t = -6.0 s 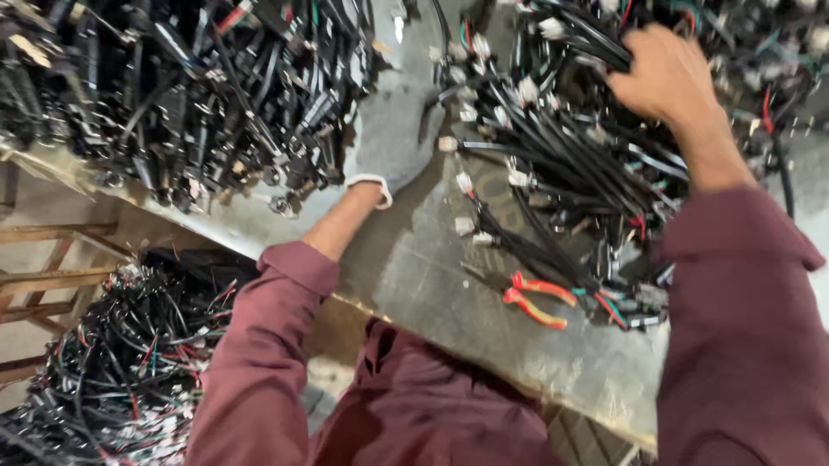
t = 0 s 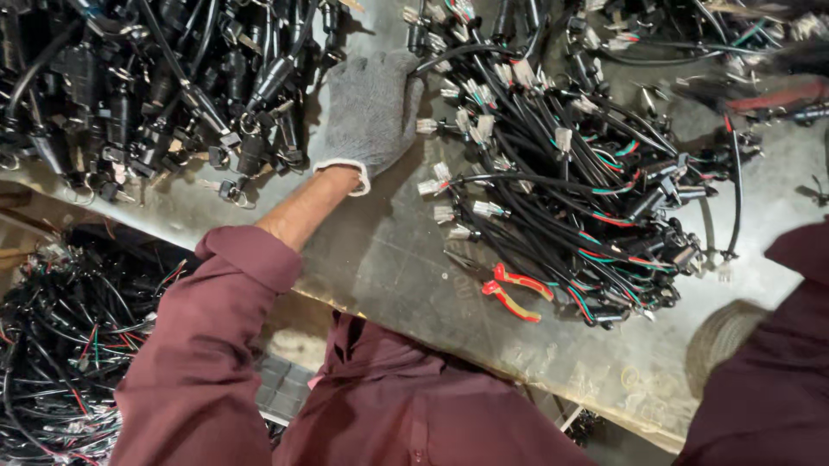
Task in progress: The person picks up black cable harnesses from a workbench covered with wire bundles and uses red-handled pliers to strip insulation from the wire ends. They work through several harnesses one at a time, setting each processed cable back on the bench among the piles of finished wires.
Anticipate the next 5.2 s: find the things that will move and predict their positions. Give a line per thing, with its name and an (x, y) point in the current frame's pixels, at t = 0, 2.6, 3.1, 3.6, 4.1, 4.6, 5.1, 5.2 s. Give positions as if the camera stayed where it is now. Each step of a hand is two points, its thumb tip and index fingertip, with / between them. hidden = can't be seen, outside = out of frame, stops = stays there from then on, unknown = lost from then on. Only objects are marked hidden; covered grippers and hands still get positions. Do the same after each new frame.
black cable harness with white connector: hidden hidden hidden hidden (477, 341) (476, 322) (485, 314) (489, 348)
right hand: (652, 59)/(697, 3) (580, 195)/(666, 98) (523, 217)/(599, 155) (535, 253)/(613, 179) (499, 373)/(447, 362) (471, 340)/(476, 358) (501, 344)/(498, 329) (548, 376)/(537, 335)

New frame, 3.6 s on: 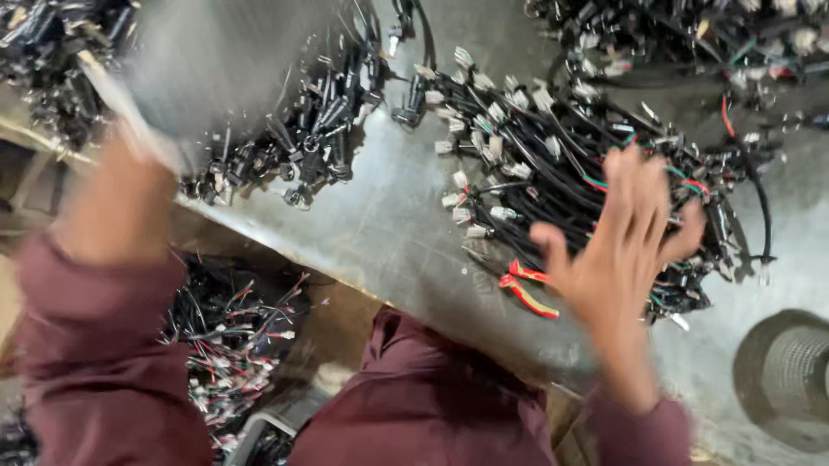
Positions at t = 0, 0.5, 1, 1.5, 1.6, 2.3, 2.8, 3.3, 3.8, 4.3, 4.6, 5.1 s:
black cable harness with white connector: hidden (490, 324) (491, 312) (493, 294) (487, 306) (455, 297) (439, 293) (425, 270) (452, 257) (451, 262) (432, 270) (477, 266)
left hand: (389, 98)/(405, 61) (507, 355)/(529, 340) (465, 315)/(482, 273) (482, 326)/(498, 304) (485, 337)/(500, 314) (508, 387)/(518, 393) (489, 324)/(486, 295) (501, 348)/(500, 298) (476, 310)/(479, 254) (492, 328)/(499, 305) (486, 345)/(504, 317) (490, 336)/(497, 325)
right hand: (529, 229)/(596, 167) (504, 345)/(461, 342) (493, 340)/(500, 361) (514, 331)/(512, 319) (550, 346)/(543, 315) (792, 401)/(752, 380) (513, 337)/(512, 308) (503, 341)/(508, 316) (500, 328)/(503, 301) (498, 340)/(485, 336) (478, 334)/(467, 323) (481, 342)/(468, 314)

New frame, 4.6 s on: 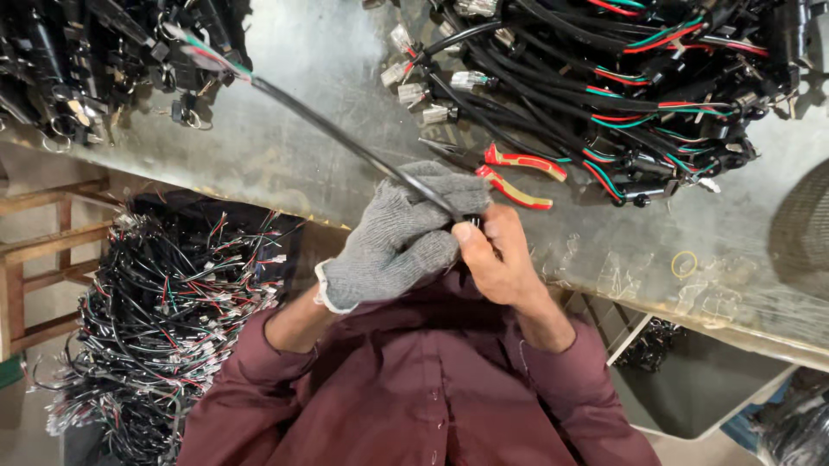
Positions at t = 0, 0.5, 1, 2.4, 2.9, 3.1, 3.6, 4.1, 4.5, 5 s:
red and yellow handled pliers: (500, 168) (500, 168) (487, 176) (480, 236) (489, 247) (489, 239) (489, 230) (486, 189) stops
black cable harness with white connector: (382, 166) (445, 147) (432, 137) (520, 163) (534, 146) (537, 141) (558, 193) (169, 98) hidden hidden
left hand: (457, 252)/(477, 213) (464, 238)/(472, 223) (422, 205)/(434, 171) (453, 259)/(435, 189) (459, 253)/(467, 188) (463, 260)/(470, 182) (448, 268)/(464, 190) (217, 97)/(127, 18) (375, 156)/(345, 89) (525, 240)/(528, 159)
right hand: (457, 232)/(445, 220) (466, 237)/(450, 206) (466, 191)/(511, 153) (465, 233)/(494, 223) (459, 264)/(493, 234) (475, 241)/(493, 226) (469, 243)/(492, 215) (497, 168)/(548, 130) (596, 74)/(639, 38) (647, 164)/(596, 188)

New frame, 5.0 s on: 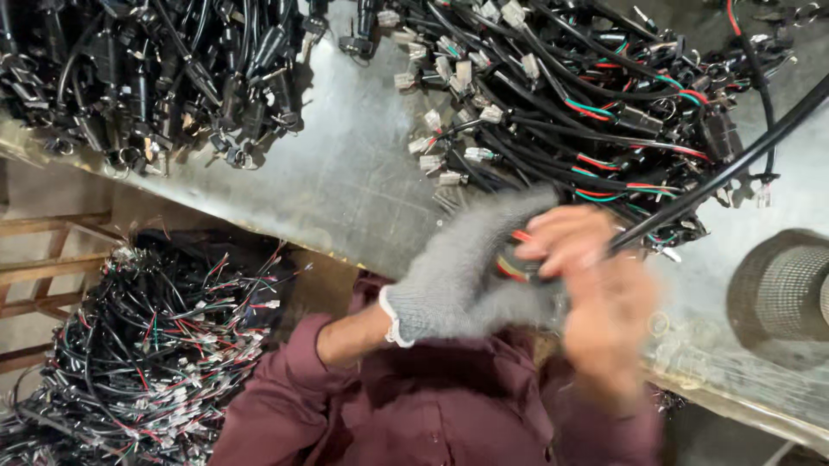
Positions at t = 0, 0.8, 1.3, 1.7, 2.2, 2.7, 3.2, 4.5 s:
black cable harness with white connector: (693, 197) (455, 284) (586, 377) (523, 249) (389, 261) (415, 204) (417, 199) (449, 258)
left hand: (523, 289)/(527, 223) (454, 287)/(459, 269) (563, 399)/(556, 382) (482, 279)/(492, 260) (467, 284)/(462, 251) (477, 289)/(478, 232) (469, 273)/(456, 224) (463, 301)/(467, 293)
right hand: (620, 230)/(581, 249) (451, 305)/(456, 297) (729, 341)/(692, 341) (681, 259)/(655, 225) (487, 275)/(494, 244) (491, 282)/(499, 246) (478, 277)/(486, 242) (458, 311)/(439, 281)

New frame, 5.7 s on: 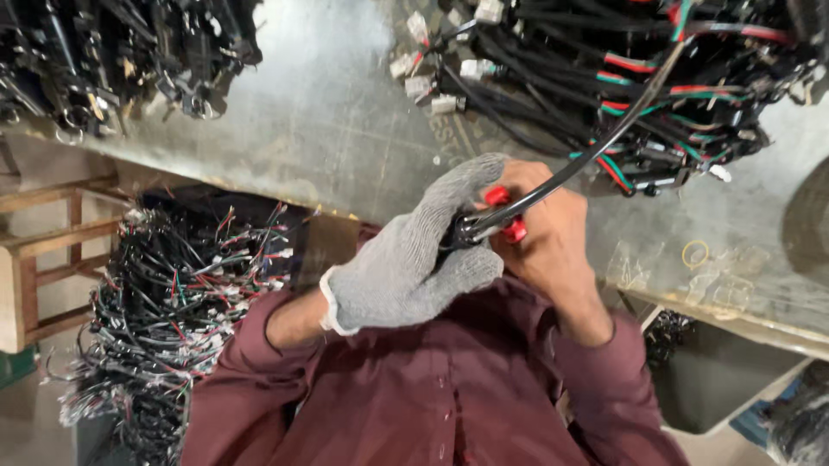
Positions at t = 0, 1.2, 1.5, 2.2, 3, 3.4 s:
red and yellow handled pliers: (503, 216) (491, 235) (502, 247) (494, 206) (539, 173) (539, 173)
black cable harness with white connector: (570, 171) (539, 140) (537, 209) (556, 138) hidden hidden
left hand: (491, 261)/(476, 158) (455, 244)/(462, 183) (472, 287)/(486, 202) (428, 236)/(423, 166) (485, 211)/(492, 147) (515, 209)/(537, 172)
right hand: (479, 210)/(496, 197) (471, 243)/(495, 218) (461, 234)/(485, 220) (463, 219)/(502, 194) unknown

